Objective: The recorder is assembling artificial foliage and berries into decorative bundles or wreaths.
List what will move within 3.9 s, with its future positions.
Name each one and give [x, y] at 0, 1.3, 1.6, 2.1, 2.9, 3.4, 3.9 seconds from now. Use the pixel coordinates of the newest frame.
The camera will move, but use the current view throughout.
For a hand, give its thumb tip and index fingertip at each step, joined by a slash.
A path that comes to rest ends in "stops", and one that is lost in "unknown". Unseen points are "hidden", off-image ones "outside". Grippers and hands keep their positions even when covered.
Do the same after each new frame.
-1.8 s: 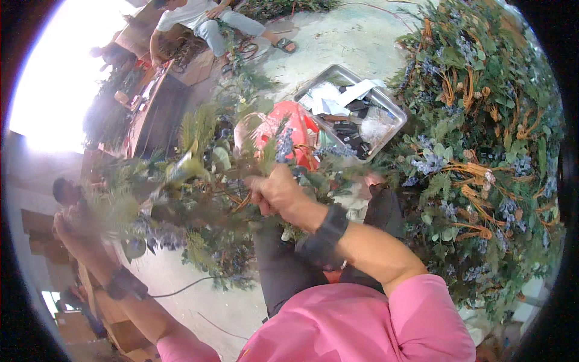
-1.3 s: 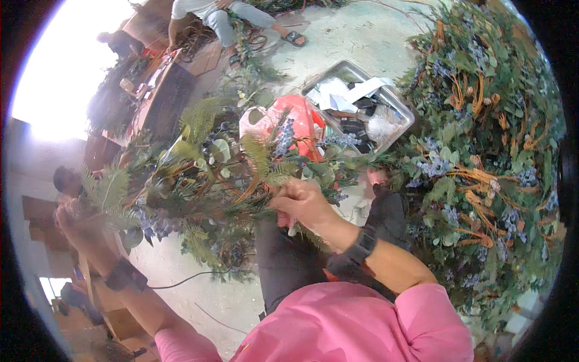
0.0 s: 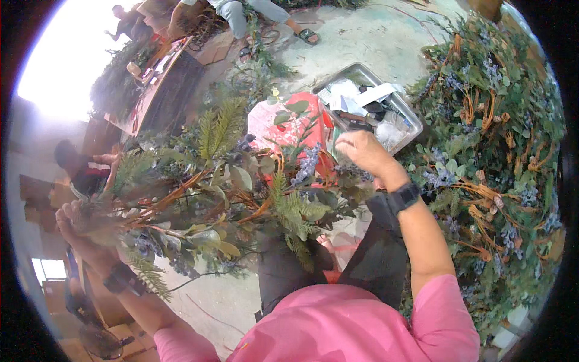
artificial foliage cone tree with blue berries: [208, 195] [212, 196] [205, 200] [229, 195] [229, 169] [305, 125] hidden
left hand: [61, 220]/[69, 210] [69, 227]/[72, 228] [70, 225]/[75, 230] [69, 221]/[75, 222] [96, 49]/[96, 11] [86, 72]/[116, 35] [153, 121]/[161, 121]
right hand: [341, 150]/[339, 146] [297, 150]/[297, 151] [306, 155]/[307, 156] [332, 155]/[329, 152] [51, 129]/[91, 51] [166, 3]/outside unknown

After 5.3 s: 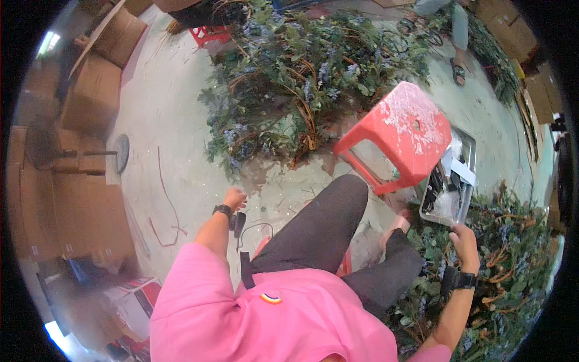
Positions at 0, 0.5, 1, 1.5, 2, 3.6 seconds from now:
artificial foliage cone tree with blue berries: [294, 95] [294, 95] [296, 96] [296, 76] [284, 65] [516, 154]
left hand: [246, 195]/[245, 195] [291, 144]/[290, 144] [313, 143]/[304, 150] [313, 116]/[312, 126] [256, 116]/[253, 138] unknown
right hand: [453, 235]/[455, 229] [410, 153]/[415, 140] [406, 154]/[415, 137] stops

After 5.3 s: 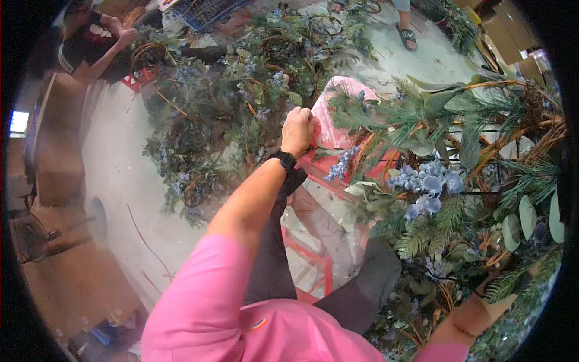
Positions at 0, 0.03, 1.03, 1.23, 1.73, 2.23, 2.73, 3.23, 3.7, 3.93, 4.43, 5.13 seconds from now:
artificial foliage cone tree with blue berries: [452, 158] [452, 159] [457, 139] [454, 125] [440, 77] [439, 85] [441, 85] [426, 73] [399, 36] [407, 22] [417, 45] [383, 64]
red plastic stool with worn white top: [344, 136] [343, 136] [345, 133] [334, 151] stops
left hand: [314, 121]/[310, 117] [314, 122]/[309, 118] [307, 145]/[306, 142] [284, 139]/[280, 138] [252, 154]/[251, 153] [422, 188]/[417, 124] unknown
right hand: [522, 210]/[526, 190] [519, 212]/[522, 192] [545, 200]/[547, 184] [552, 175]/[552, 158] unknown

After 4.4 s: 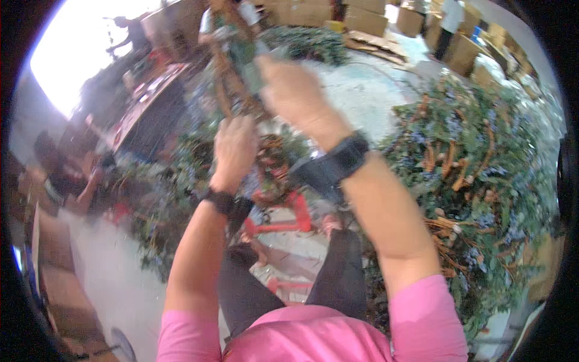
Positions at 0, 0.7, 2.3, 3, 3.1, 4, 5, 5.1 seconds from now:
artificial foliage cone tree with blue berries: [242, 104] [242, 127] [252, 136] stops
right hand: [265, 87]/[265, 69] [283, 93]/[285, 73] [358, 207]/[359, 208] [354, 197]/[356, 191] [356, 198]/[358, 194] [347, 205]/[347, 205] [335, 196]/[341, 190] [334, 197]/[341, 190]

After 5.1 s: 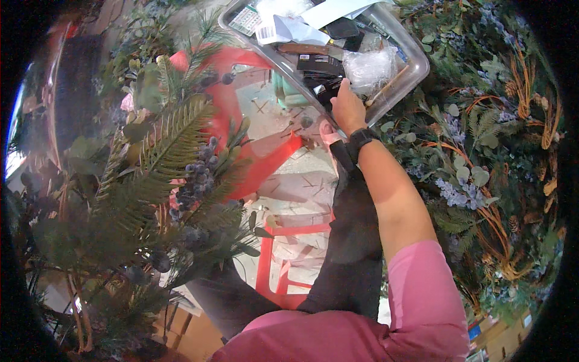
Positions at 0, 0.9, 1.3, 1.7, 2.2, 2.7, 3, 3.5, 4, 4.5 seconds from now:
black barcode hang tag: [327, 91] [363, 233] [254, 339] outside outside outside outside [224, 358] [216, 360] [224, 361]
left hand: [60, 270]/[47, 269] [55, 275]/[37, 270] [239, 354]/[242, 346] outside outside [220, 359]/[223, 358] [221, 359]/[219, 356] [231, 359]/[229, 354] [223, 361]/[219, 354] [232, 360]/[228, 355]
right hand: [335, 98]/[347, 83] [394, 238]/[393, 231] [274, 355]/[281, 343] outside outside outside outside [242, 358]/[241, 352] outside outside

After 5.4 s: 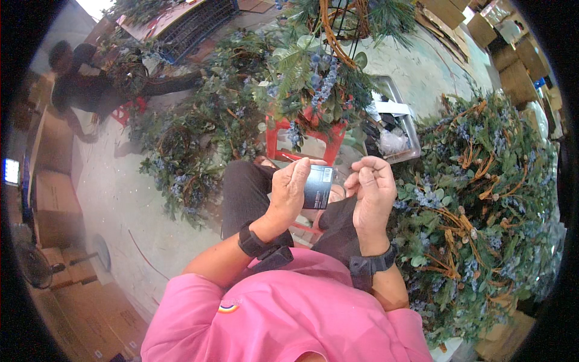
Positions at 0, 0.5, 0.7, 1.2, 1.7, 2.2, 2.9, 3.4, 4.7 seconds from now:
black barcode hang tag: [317, 186] [323, 187] [324, 187] [326, 183] [327, 178] [327, 190] [334, 190] [346, 197] hidden
left hand: [307, 160]/[322, 165] [311, 166]/[323, 163] [313, 166]/[323, 163] [327, 178]/[330, 166] [329, 158]/[340, 136] [337, 154]/[348, 134] [332, 163]/[350, 150] [328, 153]/[342, 143] [332, 40]/[329, 17]
right hand: [364, 168]/[362, 161] [337, 172]/[336, 171] [340, 172]/[342, 171] [337, 158]/[334, 161] [337, 144]/[332, 149] [333, 150]/[327, 144] [329, 152]/[317, 150] [329, 156]/[318, 158] [343, 54]/[349, 52]

